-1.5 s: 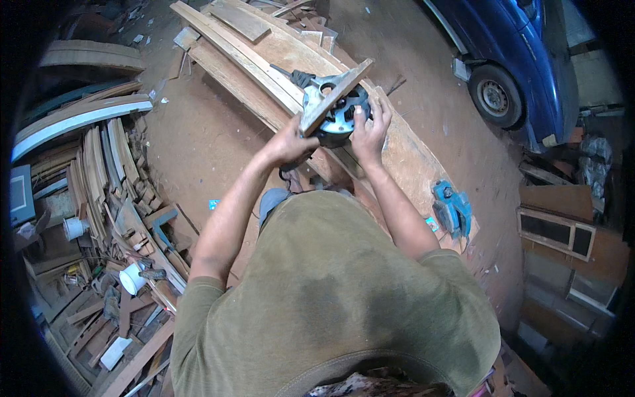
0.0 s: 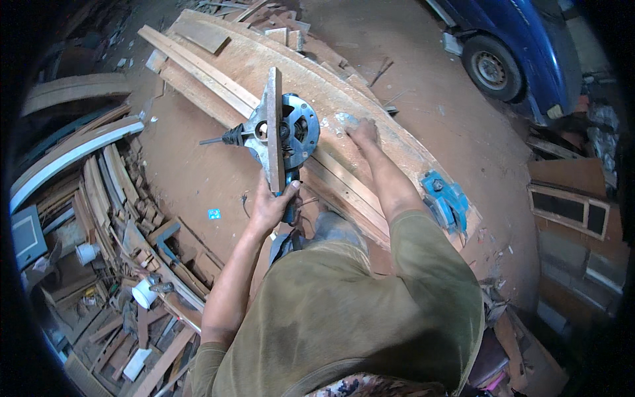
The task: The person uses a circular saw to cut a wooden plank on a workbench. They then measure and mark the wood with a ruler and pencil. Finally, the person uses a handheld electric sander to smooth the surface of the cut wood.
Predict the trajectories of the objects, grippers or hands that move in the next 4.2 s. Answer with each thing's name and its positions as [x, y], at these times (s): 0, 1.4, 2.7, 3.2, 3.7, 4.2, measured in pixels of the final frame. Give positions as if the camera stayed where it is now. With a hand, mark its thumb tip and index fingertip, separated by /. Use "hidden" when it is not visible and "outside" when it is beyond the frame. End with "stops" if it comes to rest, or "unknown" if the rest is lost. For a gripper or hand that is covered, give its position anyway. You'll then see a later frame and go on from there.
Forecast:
round steel saw blade: [346, 123] [280, 69] outside outside outside hidden
left hand: [298, 183]/[283, 167] [292, 188]/[287, 158] [126, 71]/[133, 68] unknown
right hand: [346, 130]/[360, 122] [291, 75]/[297, 68] outside outside outside unknown

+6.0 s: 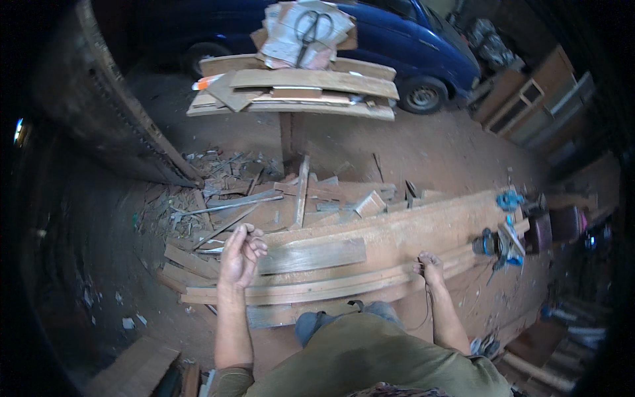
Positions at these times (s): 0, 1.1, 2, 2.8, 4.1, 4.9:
short plank with slotted ends: [313, 256] [313, 256] [313, 256] [313, 256] [459, 300] [507, 288]
left hand: [237, 226]/[250, 231] [448, 315]/[444, 317] [438, 327]/[436, 329] [311, 274]/[314, 241] [478, 335]/[480, 316] [521, 296]/[521, 283]
right hand: [421, 255]/[420, 254] [429, 356]/[427, 355] [444, 352]/[440, 352] [425, 345]/[423, 347] [484, 317]/[477, 311] [530, 286]/[519, 283]

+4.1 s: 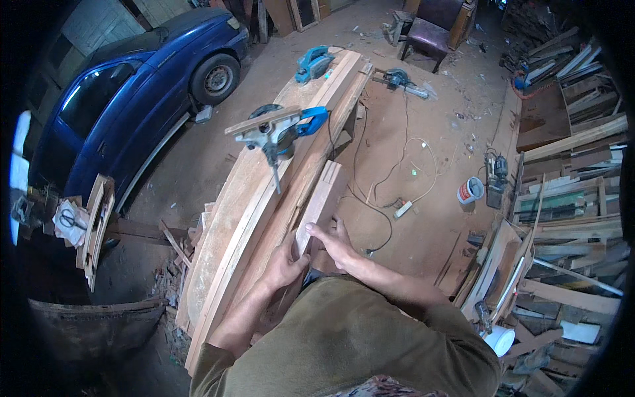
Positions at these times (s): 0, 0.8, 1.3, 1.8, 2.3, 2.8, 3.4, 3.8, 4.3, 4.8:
short plank with slotted ends: [317, 213] [365, 122] [347, 96] [328, 75] [313, 142] [379, 303] [482, 323] [506, 326] [504, 331] [466, 351]
steel try square with red handle: hidden hidden hidden hidden [467, 355] [467, 355] [467, 355] [467, 355] [471, 359] [424, 353]
left hand: [310, 257]/[298, 232] [359, 141]/[346, 128] [368, 98]/[344, 97] [357, 69]/[332, 71] [377, 111]/[358, 136] [436, 293]/[424, 316] [498, 308]/[501, 314] [514, 316]/[517, 315] [512, 320]/[516, 321] [484, 331]/[488, 346]
right hand: [310, 226]/[329, 213] [395, 105]/[379, 118] [350, 80]/[351, 86] [338, 76]/[337, 96] [329, 120]/[327, 153] [399, 300]/[393, 307] [471, 326]/[464, 324] [478, 328]/[472, 325] [473, 352]/[470, 354] [428, 337]/[422, 334]

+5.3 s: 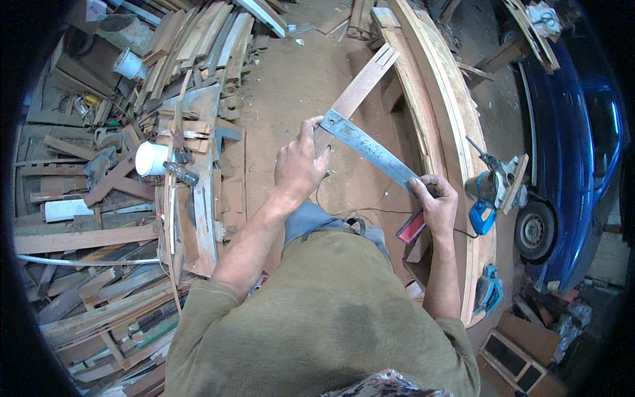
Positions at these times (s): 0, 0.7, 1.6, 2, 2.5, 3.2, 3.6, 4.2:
short plank with slotted ends: [342, 109] [365, 123] [372, 133] [360, 147] [392, 136] [484, 132] [478, 114] [472, 144]
steel try square with red handle: [382, 161] [395, 176] [397, 183] [456, 189] [483, 253] [492, 229] [514, 222] [481, 209]
left hand: [327, 150]/[318, 123] [351, 156]/[343, 132] [351, 164]/[348, 139] [358, 147]/[348, 122] [379, 138]/[375, 111] [488, 111]/[483, 109] [480, 104]/[471, 92] [475, 134]/[463, 120]
right hand: [415, 182]/[418, 182] [424, 204]/[427, 207] [424, 212]/[426, 215] [464, 227]/[463, 228] [478, 267]/[476, 267] [489, 239]/[485, 240] [525, 239]/[518, 246] [510, 196]/[507, 192]

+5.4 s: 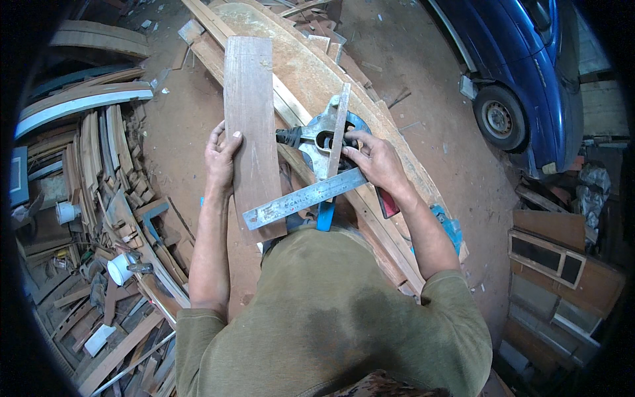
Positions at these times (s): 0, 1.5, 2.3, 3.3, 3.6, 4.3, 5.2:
short plank with slotted ends: [253, 139] [254, 139] [253, 138] [254, 138] [255, 132] [369, 118] [453, 184]
steel try square with red handle: [317, 195] [406, 157] [410, 155] [416, 154] [409, 159] [457, 240] [457, 240]
left hand: [240, 134]/[229, 122] [239, 134]/[229, 124] [242, 134]/[230, 124] [241, 134]/[229, 123] [239, 130]/[231, 117] [336, 79]/[380, 92] [448, 220]/[449, 173]
right hand: [348, 150]/[349, 138] [441, 144]/[448, 149] [438, 142]/[446, 148] [445, 139]/[449, 146] [434, 165]/[436, 175] [388, 166]/[397, 115] [472, 180]/[441, 160]

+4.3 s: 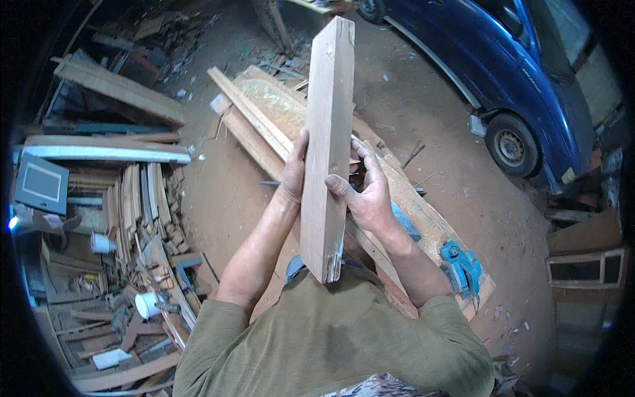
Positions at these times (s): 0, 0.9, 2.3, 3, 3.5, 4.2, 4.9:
blue router with wooden fence: [355, 177] [355, 177] [326, 191] [325, 186] [328, 187] [322, 185] [306, 192]
short plank with slotted ends: [327, 151] [418, 194] [370, 206] [367, 202] [371, 203] [358, 194] [393, 221]
left hand: [303, 129]/[343, 134] [412, 222]/[409, 183] [337, 184]/[339, 179] [316, 161]/[312, 159] [321, 167]/[313, 176] [320, 165]/[312, 174] [325, 173]/[315, 137]
right hand: [332, 176]/[346, 144] [439, 187]/[409, 179] [366, 185]/[382, 178] [361, 194]/[386, 178] [367, 196]/[390, 179] [353, 193]/[380, 173] [402, 216]/[401, 203]

